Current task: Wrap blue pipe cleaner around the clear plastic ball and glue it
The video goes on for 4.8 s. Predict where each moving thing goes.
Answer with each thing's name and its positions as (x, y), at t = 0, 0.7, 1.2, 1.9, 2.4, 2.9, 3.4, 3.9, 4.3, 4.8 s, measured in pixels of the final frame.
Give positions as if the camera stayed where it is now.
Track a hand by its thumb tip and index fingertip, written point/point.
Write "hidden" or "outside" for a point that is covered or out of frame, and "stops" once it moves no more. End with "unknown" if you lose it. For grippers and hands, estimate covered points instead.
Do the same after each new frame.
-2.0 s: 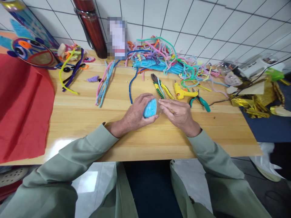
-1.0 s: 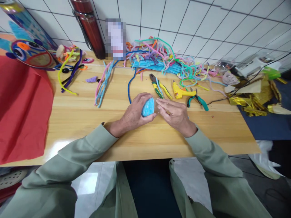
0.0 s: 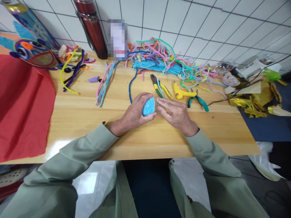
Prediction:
right hand: (159, 108)/(152, 102) (161, 104)/(157, 103) (160, 104)/(157, 105) (166, 101)/(160, 99) (162, 104)/(160, 106) (161, 103)/(160, 105) (162, 104)/(160, 107) (163, 104)/(160, 107) (163, 103)/(160, 105) (161, 103)/(158, 104)

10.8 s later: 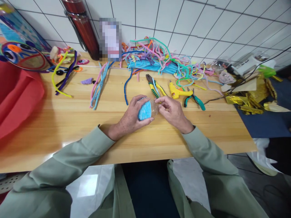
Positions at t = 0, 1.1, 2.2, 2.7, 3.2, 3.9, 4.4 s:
clear plastic ball partly wrapped in blue pipe cleaner: (148, 110) (147, 109) (144, 106) stops
left hand: (152, 119)/(150, 100) (151, 117)/(149, 98) (147, 112)/(143, 95) (146, 110)/(143, 96) (142, 105)/(140, 95) stops
right hand: (159, 106)/(155, 104) (157, 104)/(154, 104) (163, 104)/(156, 103) (164, 102)/(158, 103) (159, 104)/(158, 109) stops

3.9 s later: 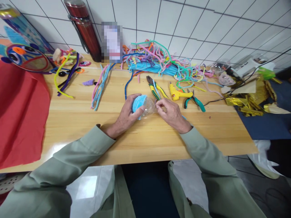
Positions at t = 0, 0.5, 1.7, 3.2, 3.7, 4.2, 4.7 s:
left hand: (143, 107)/(141, 96) (144, 108)/(142, 97) (143, 104)/(139, 96) (150, 116)/(146, 97) stops
right hand: (158, 107)/(156, 109) (160, 106)/(159, 108) (152, 112)/(152, 99) (152, 110)/(153, 103) (157, 108)/(156, 107) (157, 111)/(155, 114) (159, 111)/(158, 112)

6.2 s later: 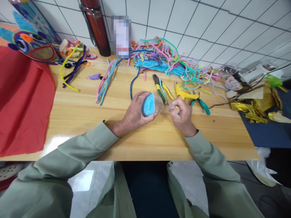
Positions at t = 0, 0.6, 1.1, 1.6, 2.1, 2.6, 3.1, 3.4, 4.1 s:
clear plastic ball partly wrapped in blue pipe cleaner: (152, 105) (153, 104) (152, 105) (153, 105) (153, 105) (152, 106) (155, 114) (154, 111) (154, 104)
left hand: (155, 114)/(152, 93) (148, 104)/(150, 92) (154, 110)/(148, 91) (155, 114)/(152, 93) (156, 115)/(153, 94) (153, 108)/(150, 93) (156, 119)/(159, 100) (157, 114)/(154, 98) (155, 112)/(150, 92)
right hand: (167, 108)/(168, 109) (154, 114)/(156, 94) (154, 115)/(157, 96) (154, 115)/(156, 96) (155, 114)/(156, 95) (154, 117)/(157, 95) (164, 105)/(155, 100) (170, 105)/(162, 94) (160, 108)/(160, 94)

